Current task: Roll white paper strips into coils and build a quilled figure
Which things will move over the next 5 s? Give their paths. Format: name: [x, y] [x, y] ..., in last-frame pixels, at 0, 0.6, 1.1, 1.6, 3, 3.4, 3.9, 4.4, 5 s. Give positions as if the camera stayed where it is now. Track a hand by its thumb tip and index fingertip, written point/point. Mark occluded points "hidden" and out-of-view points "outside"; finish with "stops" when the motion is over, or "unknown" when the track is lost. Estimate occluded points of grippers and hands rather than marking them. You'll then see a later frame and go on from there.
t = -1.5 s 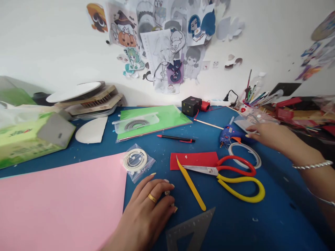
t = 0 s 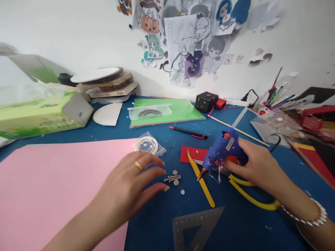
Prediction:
blue hot glue gun: [224, 148] [200, 149] [194, 151] stops
right hand: [224, 156]/[233, 155] [205, 159]/[219, 160] [201, 162]/[215, 163] [202, 164]/[216, 163] [204, 162]/[214, 164] [206, 163]/[215, 165] stops

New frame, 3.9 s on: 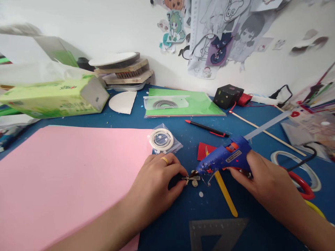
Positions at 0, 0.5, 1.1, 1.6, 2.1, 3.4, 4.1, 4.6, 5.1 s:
blue hot glue gun: [228, 153] [227, 153] [227, 153] [227, 154] [228, 154] [230, 155] [230, 156] [229, 154] [272, 134]
right hand: [233, 166]/[242, 168] [231, 168]/[241, 167] [232, 167]/[242, 167] [232, 168]/[242, 168] [232, 167]/[242, 168] [235, 167]/[243, 168] [230, 169]/[245, 170] [228, 167]/[244, 167] [251, 145]/[272, 152]

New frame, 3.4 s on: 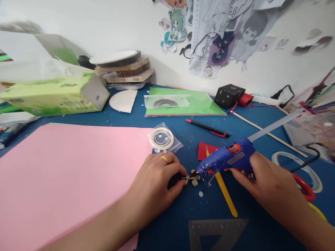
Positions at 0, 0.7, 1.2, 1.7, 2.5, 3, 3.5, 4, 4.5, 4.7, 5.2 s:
blue hot glue gun: [230, 155] [231, 156] [230, 154] [270, 135] [266, 135] [271, 136] stops
right hand: [235, 167]/[243, 168] [230, 169]/[245, 170] [229, 167]/[244, 167] [252, 145]/[273, 152] [264, 136]/[269, 135] [256, 157]/[255, 149] [209, 192]/[203, 197] [204, 196]/[196, 192] [208, 191]/[201, 197] [215, 191]/[202, 193] [210, 196]/[201, 190]

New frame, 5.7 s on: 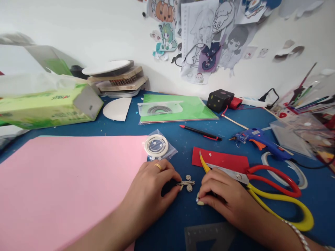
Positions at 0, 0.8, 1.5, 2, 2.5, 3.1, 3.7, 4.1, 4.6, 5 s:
yellow tweezers: [206, 167] [206, 167] [219, 186] [223, 184] [311, 163] [235, 195] [228, 191] [232, 196] [219, 205] [209, 212]
small white round bead: [197, 199] [186, 193] stops
right hand: [202, 198]/[202, 200] [216, 183]/[211, 164] [219, 189]/[213, 180] [225, 184]/[211, 180] outside/[329, 166] [218, 193]/[216, 197] [211, 188]/[213, 196] [217, 191]/[219, 203] unknown

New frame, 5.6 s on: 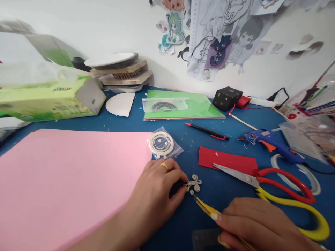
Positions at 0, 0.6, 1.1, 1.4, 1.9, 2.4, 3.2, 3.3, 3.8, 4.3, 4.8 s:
yellow tweezers: [222, 218] [252, 212] [245, 200] [244, 202] [252, 216] [228, 192] [202, 168] stops
small white round bead: [192, 192] [192, 192] [190, 194] [186, 195] [186, 195] [186, 195] hidden hidden hidden [201, 200] [199, 184]
right hand: [230, 238]/[218, 225] [228, 208]/[220, 203] [220, 195]/[214, 196] [221, 198]/[214, 200] [231, 216]/[223, 209] unknown

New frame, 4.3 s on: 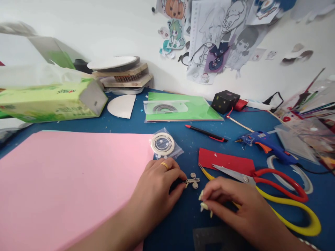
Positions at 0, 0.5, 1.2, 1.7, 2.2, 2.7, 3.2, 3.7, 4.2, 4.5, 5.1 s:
small white round bead: [201, 199] [199, 184] [203, 184] [197, 186] [193, 186] [192, 185] [191, 185] hidden hidden hidden hidden
left hand: [183, 181]/[187, 182] [184, 182]/[190, 185] [182, 184]/[191, 181] [185, 182]/[192, 184] [185, 181]/[192, 185] [184, 181]/[190, 189] [182, 181]/[189, 189] [183, 182]/[187, 190] [184, 181]/[196, 192] [183, 180]/[188, 187] [185, 186]/[188, 186]
right hand: [208, 200]/[203, 200] [204, 183]/[202, 186] [211, 183]/[203, 181] [204, 189]/[195, 177] [201, 187]/[191, 174] [201, 188]/[191, 176] [199, 185]/[189, 174] [198, 179]/[188, 184] [201, 179]/[187, 172] [200, 179]/[187, 168] [198, 173]/[187, 168]

